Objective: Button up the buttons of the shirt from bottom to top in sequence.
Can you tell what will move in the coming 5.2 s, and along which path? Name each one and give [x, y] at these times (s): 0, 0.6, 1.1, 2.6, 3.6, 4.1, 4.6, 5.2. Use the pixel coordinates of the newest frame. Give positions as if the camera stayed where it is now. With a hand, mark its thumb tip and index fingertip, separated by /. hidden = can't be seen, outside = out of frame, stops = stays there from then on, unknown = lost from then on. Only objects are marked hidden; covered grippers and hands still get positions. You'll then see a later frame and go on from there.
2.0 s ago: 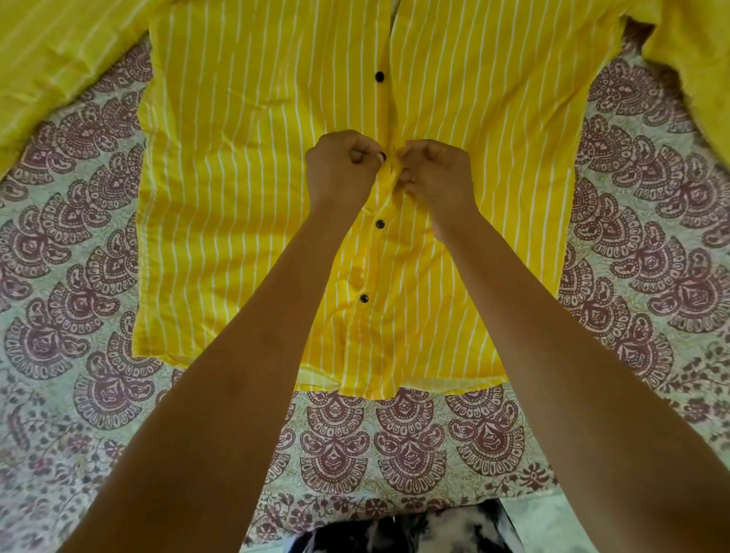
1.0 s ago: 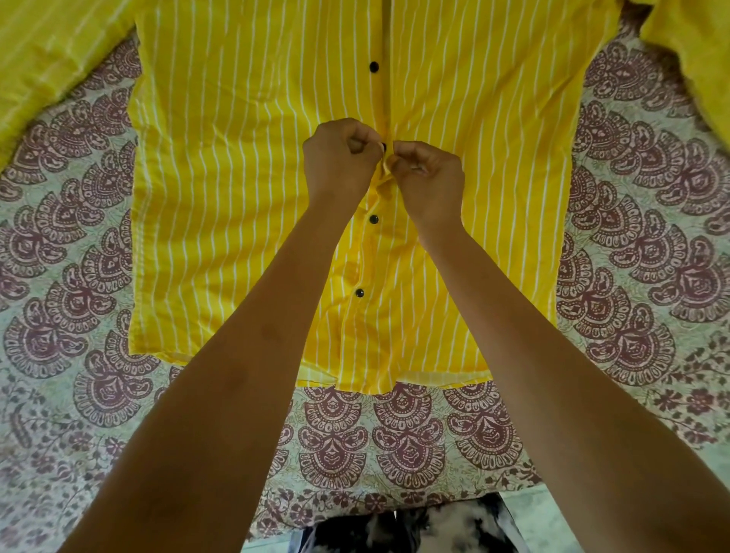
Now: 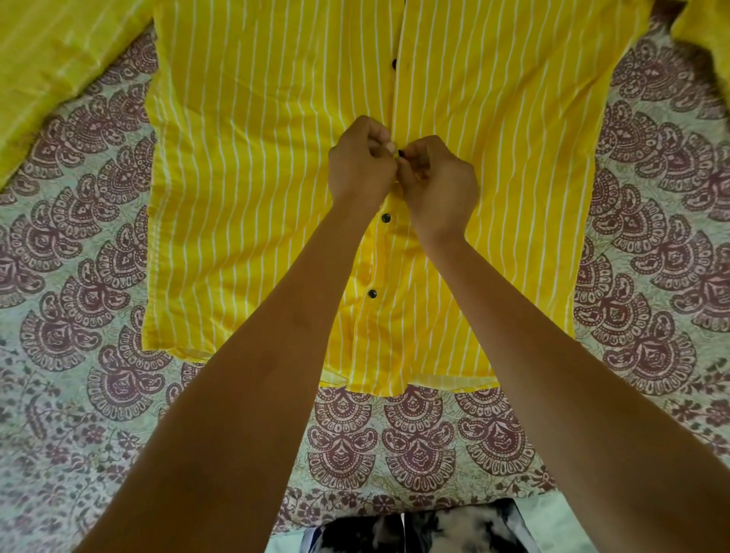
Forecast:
yellow striped shirt: [390, 78] [387, 84] [393, 82] [408, 80] [399, 91] [402, 86] [407, 81] [409, 80]
left hand: [382, 148]/[389, 142] [368, 149]/[376, 138] [360, 62]/[383, 48] [395, 69]/[405, 57] [396, 71]/[395, 65] [385, 49]/[394, 37] outside outside
right hand: [402, 156]/[405, 156] [404, 163]/[397, 161] [386, 104]/[415, 71] [420, 75]/[412, 67] [418, 78]/[407, 75] [410, 52]/[420, 46] outside outside

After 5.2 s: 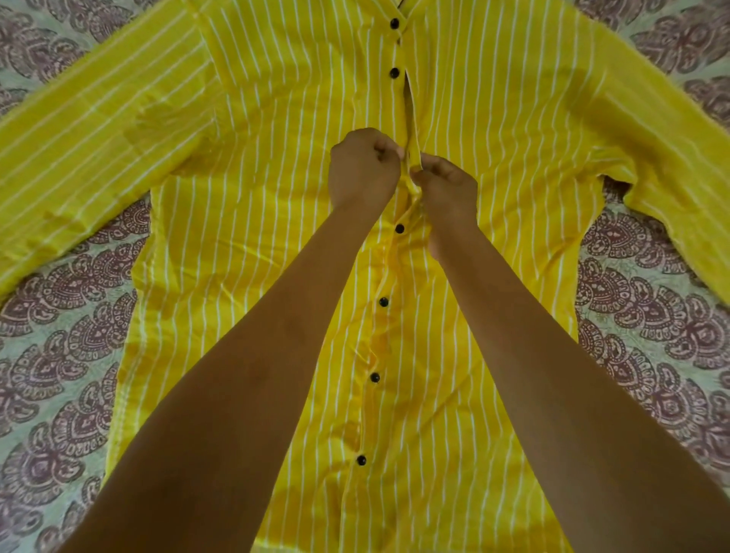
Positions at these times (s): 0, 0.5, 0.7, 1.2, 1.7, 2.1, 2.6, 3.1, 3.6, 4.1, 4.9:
yellow striped shirt: [395, 241] [405, 252] [408, 254] [408, 259] [398, 260] [394, 256] [398, 251] [401, 251] [401, 230] [397, 216] [404, 213]
left hand: [386, 153]/[400, 154] [389, 158]/[403, 156] [391, 152]/[401, 156] [392, 165]/[409, 161] [409, 165]/[408, 169] [394, 167]/[400, 167] [379, 158]/[391, 157] [387, 153]/[397, 153] [371, 115]/[387, 102] [382, 92]/[390, 85] [401, 74]/[402, 79]
right hand: [413, 171]/[411, 158] [410, 175]/[408, 160] [417, 174]/[411, 158] [408, 172]/[409, 165] [407, 180]/[409, 170] [405, 179]/[406, 175] [402, 168]/[396, 168] [414, 164]/[422, 167] [401, 117]/[420, 94] [392, 101]/[429, 85] [418, 101]/[413, 90]

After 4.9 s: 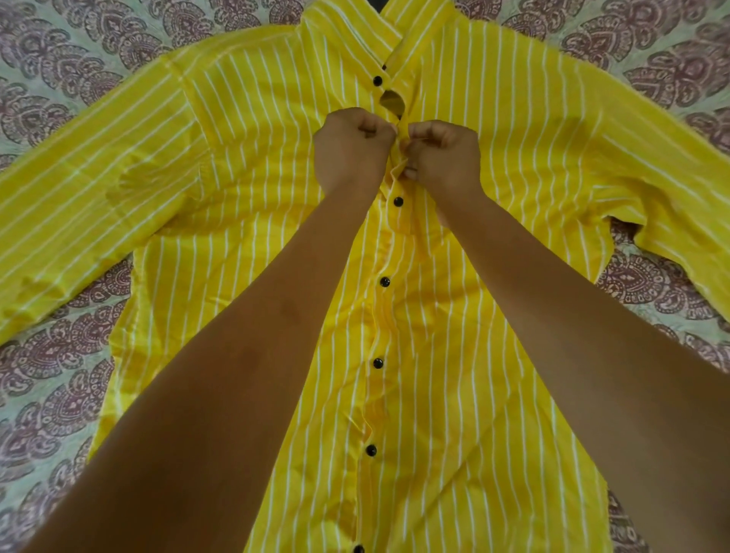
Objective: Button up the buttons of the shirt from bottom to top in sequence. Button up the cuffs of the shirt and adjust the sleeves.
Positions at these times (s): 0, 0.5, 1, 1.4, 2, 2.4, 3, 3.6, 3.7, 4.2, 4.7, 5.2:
yellow striped shirt: [382, 294] [381, 295] [383, 294] [386, 294] [382, 296] [381, 294] [379, 290] [375, 306] [375, 306] [375, 306] [375, 306] [420, 301]
left hand: [386, 123]/[387, 126] [379, 133]/[392, 133] [370, 157]/[391, 155] [389, 143]/[392, 150] [391, 144]/[392, 144] [393, 146]/[398, 145] [362, 152]/[371, 155] [386, 331]/[400, 312] [437, 408]/[451, 385] outside outside outside
right hand: [405, 148]/[399, 137] [408, 146]/[387, 139] [395, 149]/[394, 147] [393, 143]/[396, 148] [394, 151]/[397, 148] [406, 138]/[402, 140] [410, 170]/[401, 165] [514, 370]/[488, 371] [578, 455]/[547, 449] outside outside outside

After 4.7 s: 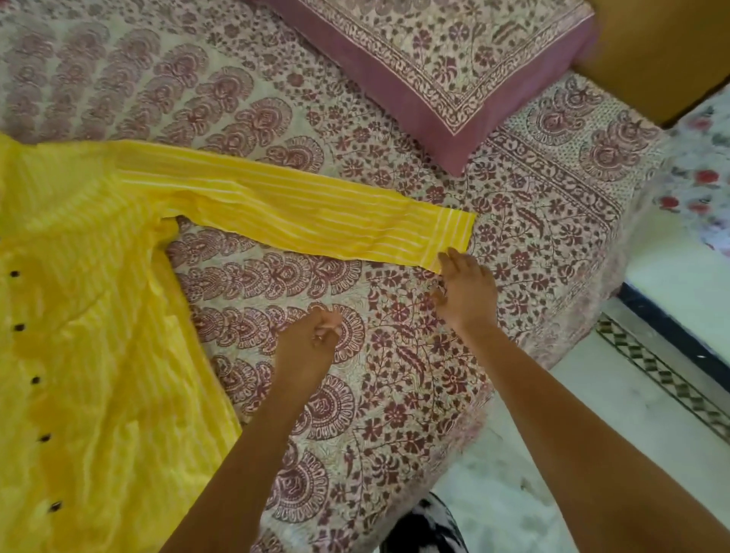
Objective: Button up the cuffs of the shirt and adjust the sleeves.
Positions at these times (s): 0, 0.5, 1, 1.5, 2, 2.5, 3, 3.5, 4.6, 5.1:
yellow striped shirt: [29, 334] [76, 325] [39, 333] [75, 318] [75, 320] [77, 324] [80, 324] [83, 326] [85, 330] [87, 332]
left hand: [334, 325]/[340, 315] [360, 325]/[369, 316] [357, 291]/[361, 288] [365, 330]/[354, 322] [371, 327]/[373, 317] [375, 331]/[374, 321] [377, 327]/[385, 321] [383, 333]/[383, 327] [367, 330]/[372, 332] [354, 329]/[360, 333]
right hand: [434, 283]/[444, 246] [435, 256]/[440, 253] [412, 288]/[395, 290] [405, 318]/[411, 316] [383, 331]/[385, 338] [392, 331]/[392, 335] [396, 328]/[400, 335] [396, 340]/[408, 351] [378, 326]/[387, 326] [371, 325]/[373, 323]

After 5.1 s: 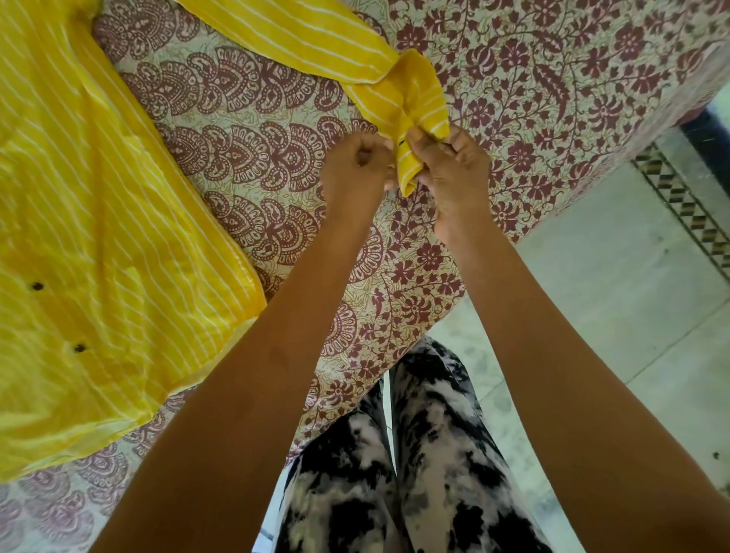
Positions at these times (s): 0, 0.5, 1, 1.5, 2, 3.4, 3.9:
yellow striped shirt: [29, 165] [26, 161] [32, 162] [28, 161] [22, 159] [2, 161] [15, 155]
left hand: [383, 149]/[391, 153] [394, 148]/[405, 144] [399, 170]/[409, 156] [397, 162]/[410, 162] [402, 172]/[401, 167] [386, 98]/[396, 120] [398, 164]/[395, 147]
right hand: [409, 140]/[413, 135] [416, 149]/[415, 150] [417, 159]/[417, 164] [418, 161]/[419, 170] [417, 166]/[438, 199] [450, 182]/[432, 167] [454, 155]/[459, 158]

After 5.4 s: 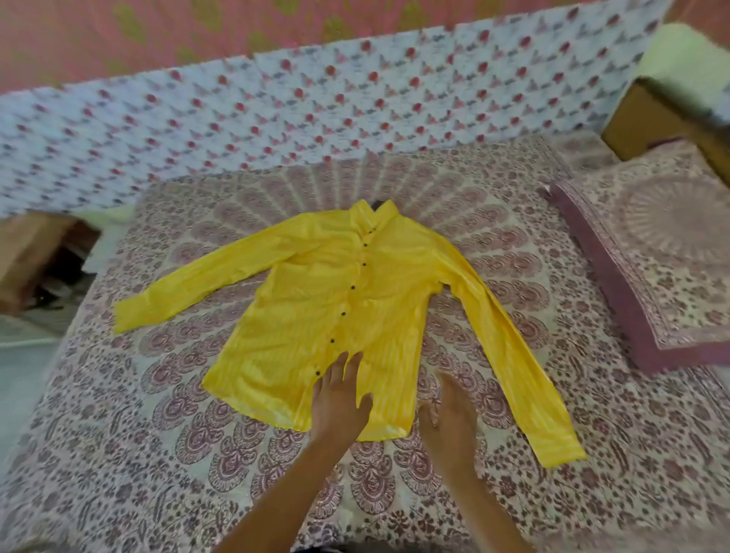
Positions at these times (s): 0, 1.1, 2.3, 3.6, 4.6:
left hand: [369, 387]/[356, 345] [121, 344]/[123, 327] [126, 319]/[132, 314] [158, 362]/[159, 363] [155, 364]/[163, 361]
right hand: [423, 401]/[436, 375] [138, 334]/[163, 321] [164, 328]/[172, 327] [168, 361]/[167, 361] [165, 364]/[163, 365]

